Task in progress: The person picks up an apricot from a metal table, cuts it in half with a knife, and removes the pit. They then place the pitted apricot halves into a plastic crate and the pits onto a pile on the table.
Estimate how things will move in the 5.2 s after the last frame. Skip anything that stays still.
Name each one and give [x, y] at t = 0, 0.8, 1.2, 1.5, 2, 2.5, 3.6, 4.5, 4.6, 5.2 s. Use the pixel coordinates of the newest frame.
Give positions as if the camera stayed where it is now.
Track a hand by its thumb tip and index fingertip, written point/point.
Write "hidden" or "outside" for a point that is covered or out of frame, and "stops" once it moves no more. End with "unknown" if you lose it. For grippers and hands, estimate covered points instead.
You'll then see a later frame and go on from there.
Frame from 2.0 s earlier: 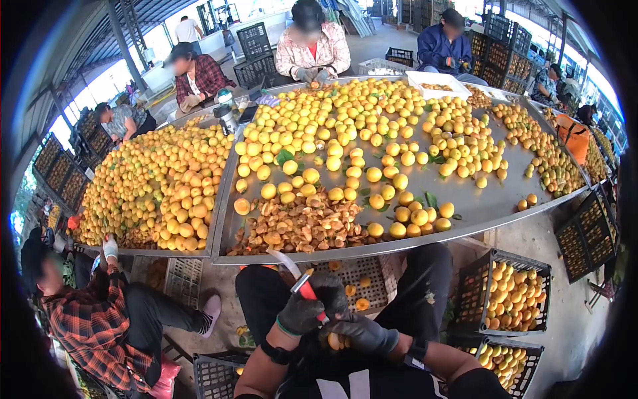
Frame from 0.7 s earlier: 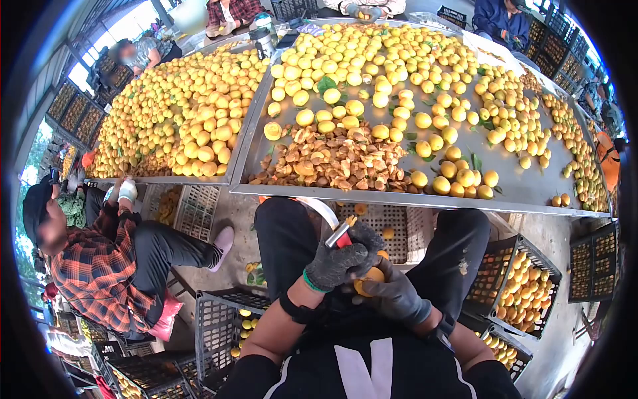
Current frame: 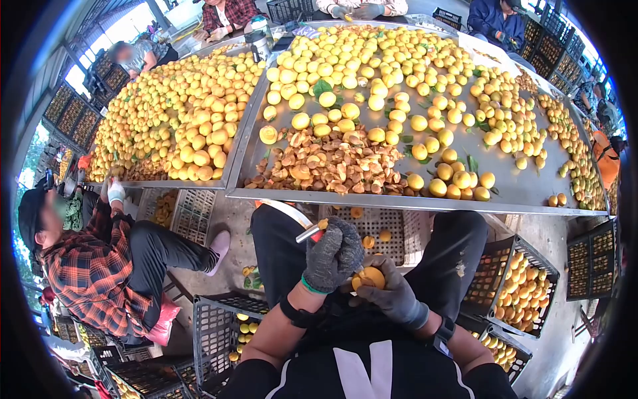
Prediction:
red-handled curved knife: [312, 230] [336, 227] [330, 234] [339, 226] [295, 211] [299, 227] [319, 228] [334, 232] [336, 231] [348, 240]
orange apricot half: [368, 280] [372, 274] [373, 291] [374, 279] [380, 247] [378, 257] stops
left hand: [333, 230]/[346, 241] [361, 222]/[367, 223] [347, 222]/[357, 233] [357, 213]/[363, 227] [296, 196]/[305, 202] [304, 218]/[312, 225] [331, 224]/[332, 227] [351, 233]/[353, 236] [352, 233]/[353, 237] [363, 244]/[366, 246]
right hand: [362, 288]/[363, 263] [367, 284]/[372, 261] [363, 304]/[369, 288] [362, 303]/[369, 288] [408, 229]/[395, 227] [389, 228]/[383, 227] [461, 189]/[469, 163] [425, 182]/[413, 168] [423, 168]/[415, 152] [430, 110]/[429, 104]

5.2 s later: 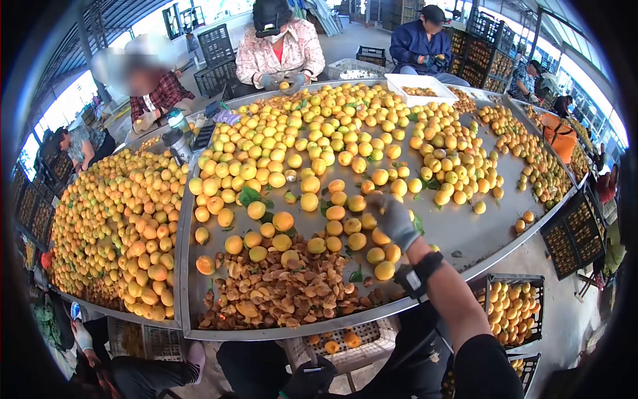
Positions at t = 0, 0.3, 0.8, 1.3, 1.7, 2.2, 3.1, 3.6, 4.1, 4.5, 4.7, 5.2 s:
red-handled curved knife: [313, 368] [321, 368] [318, 361] [318, 369] [320, 367] [310, 365] [329, 394] outside [262, 383] outside outside [307, 379]
yellow apricot: hidden hidden hidden hidden hidden [393, 204] [377, 397] [352, 390] [327, 390] [285, 361] [292, 360] [323, 397]
left hand: [329, 370]/[332, 368] [327, 369]/[331, 366] [317, 359]/[328, 363] [334, 371]/[336, 371] [335, 371]/[336, 371] [322, 361]/[325, 359] outside/[330, 391] outside [277, 388]/[259, 385] outside outside [311, 388]/[296, 365]
right hand: [370, 210]/[368, 202] [344, 165]/[345, 146] [321, 190]/[305, 177] [352, 258]/[342, 237] [378, 249]/[373, 233] [392, 217]/[393, 200] outside/[363, 376] outside/[343, 374] outside/[318, 365] [288, 372]/[278, 347] [299, 374]/[284, 337] outside/[305, 364]

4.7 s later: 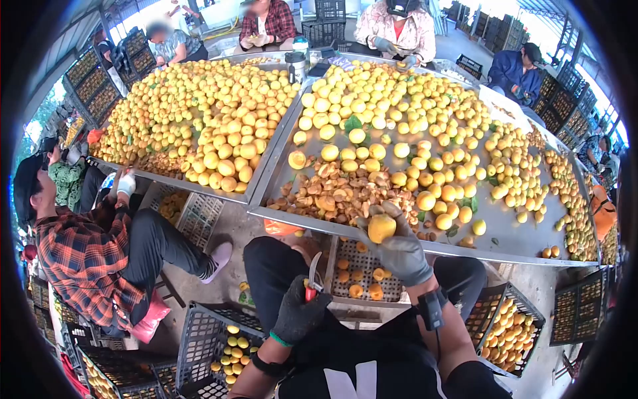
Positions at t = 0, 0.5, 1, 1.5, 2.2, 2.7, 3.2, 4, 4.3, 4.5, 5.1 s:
red-handled curved knife: [312, 284] [362, 275] [370, 290] [381, 299] [388, 304] [380, 308] [383, 306] [377, 299] [370, 303] [373, 300] [379, 287]
yellow apricot: [381, 228] [387, 280] [397, 290] [396, 305] [402, 306] [395, 311] [398, 313] [390, 311] [385, 313] [379, 312] [428, 278]
left hand: [330, 297]/[317, 291] [362, 286]/[360, 257] [371, 300]/[366, 281] [372, 308]/[373, 293] [380, 313]/[383, 298] [373, 324]/[376, 302] [384, 328]/[378, 299] [375, 319]/[374, 296] [383, 335]/[391, 307] [381, 341]/[389, 314] [383, 307]/[376, 281]
right hand: [383, 243]/[381, 207] [385, 297]/[383, 243] [388, 303]/[395, 273] [383, 310]/[383, 299] [385, 322]/[399, 293] [380, 324]/[394, 296] [387, 325]/[394, 300] [382, 318]/[388, 297] [379, 317]/[376, 304] [383, 308]/[376, 298] [422, 291]/[420, 262]

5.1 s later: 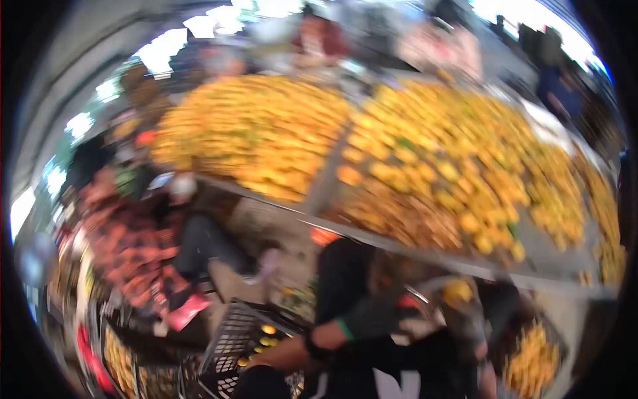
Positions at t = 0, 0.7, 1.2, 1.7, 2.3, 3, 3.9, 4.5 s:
red-handled curved knife: [413, 297] [414, 323] [412, 331] [421, 321] [421, 305] [425, 306] [420, 306] [421, 299]
yellow apricot: [458, 293] [448, 319] [447, 323] [448, 309] [441, 297] [441, 291] [436, 292] [439, 286]
left hand: [413, 316]/[410, 292] [408, 328]/[414, 313] [403, 335]/[410, 321] [419, 335]/[417, 313] [420, 320]/[416, 295] [421, 319]/[417, 296] [419, 315]/[414, 297] [423, 310]/[416, 291]
right hand: [450, 304]/[452, 278] [430, 333]/[448, 307] [429, 338]/[447, 313] [442, 314]/[445, 295] [441, 300]/[438, 286] [447, 296]/[434, 284] [438, 297]/[435, 284] [438, 292]/[444, 279]

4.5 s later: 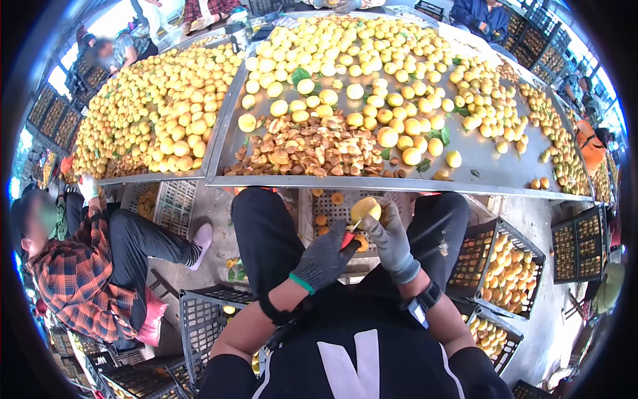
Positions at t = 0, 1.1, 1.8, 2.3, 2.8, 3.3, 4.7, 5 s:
red-handled curved knife: [351, 231] [374, 286] [376, 276] [375, 282] [367, 228] [340, 206] [354, 221] [364, 265]
yellow apricot: [366, 211] hidden [368, 274] [373, 256] [379, 237] [361, 227] [372, 229] [364, 235]
left hand: [357, 244]/[343, 224] [365, 297]/[378, 261] [370, 286]/[373, 251] [371, 285]/[375, 257] [383, 239]/[374, 221] [363, 217]/[352, 202] [374, 225]/[365, 201] [361, 262]/[378, 236]
right hand: [366, 219]/[370, 203] [353, 276]/[343, 267] [374, 240]/[349, 244] [362, 249]/[351, 237] [378, 227]/[386, 208] [368, 207]/[359, 216] [359, 238]/[360, 220] [347, 266]/[345, 236]

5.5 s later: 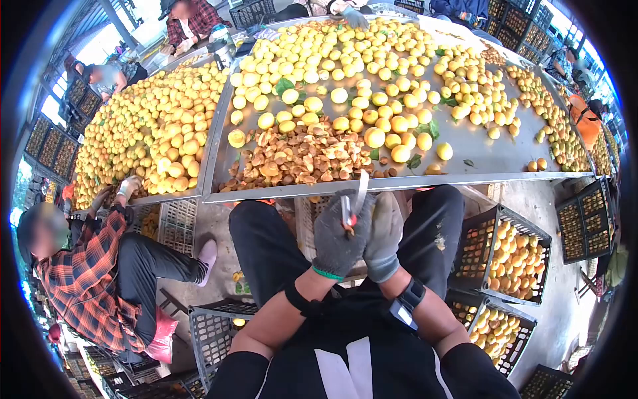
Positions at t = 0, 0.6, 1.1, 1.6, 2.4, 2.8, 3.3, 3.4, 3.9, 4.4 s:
red-handled curved knife: [350, 213] [290, 197] [290, 213] [291, 216] [291, 219] [317, 212] [298, 217] [300, 221] [299, 233] [297, 235]
yellow apricot: [338, 227] [321, 216] [376, 223] [353, 244] [350, 285] [352, 279] [355, 272] [354, 277] stops
orange apricot half: hidden [358, 228] hidden hidden [360, 242] stops
left hand: [372, 214]/[370, 200] [304, 196]/[322, 200] [312, 214]/[317, 210] [313, 217]/[323, 217] [312, 222]/[324, 209] [336, 216]/[333, 210] [318, 214]/[319, 210] [325, 222]/[323, 217] [322, 229]/[334, 233] [324, 246]/[340, 251]
right hand: [372, 203]/[371, 196] [370, 204]/[363, 200] [380, 211]/[363, 215] [350, 253]/[341, 247] [341, 259]/[337, 276] [342, 261]/[332, 267] [349, 275]/[341, 262] [347, 279]/[339, 270] stops

